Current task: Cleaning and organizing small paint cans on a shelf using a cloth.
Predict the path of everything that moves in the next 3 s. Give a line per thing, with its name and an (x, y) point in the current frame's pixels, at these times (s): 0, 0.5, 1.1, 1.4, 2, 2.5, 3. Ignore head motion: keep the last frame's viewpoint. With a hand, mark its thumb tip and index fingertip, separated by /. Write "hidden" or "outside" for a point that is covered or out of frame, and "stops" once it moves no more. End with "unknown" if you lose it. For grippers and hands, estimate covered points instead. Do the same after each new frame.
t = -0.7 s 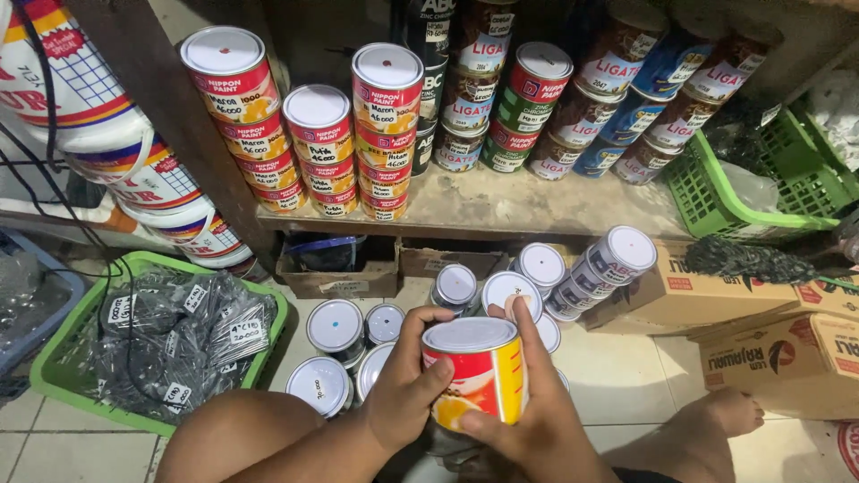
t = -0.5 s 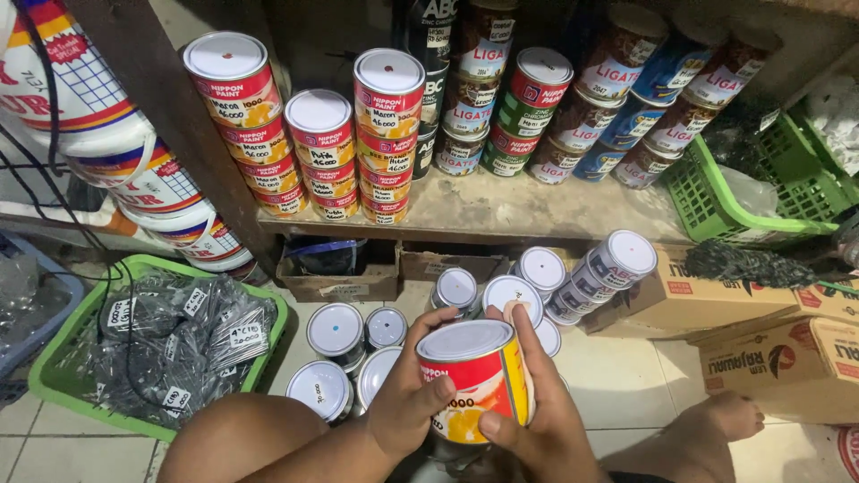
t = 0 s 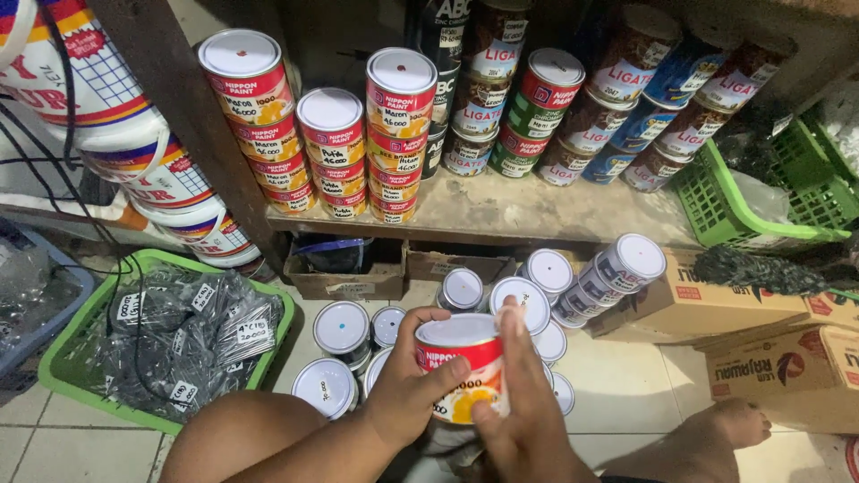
left hand: (461, 366)/(447, 321) (456, 357)/(446, 324) (461, 363)/(444, 324) (442, 344)/(439, 321) (451, 350)/(439, 314) (445, 338)/(437, 313) (447, 340)/(437, 320)
right hand: (479, 403)/(512, 315) (451, 451)/(489, 335) (471, 420)/(511, 322) (447, 453)/(468, 349) (472, 408)/(487, 335) (440, 458)/(458, 355) (467, 409)/(499, 319)

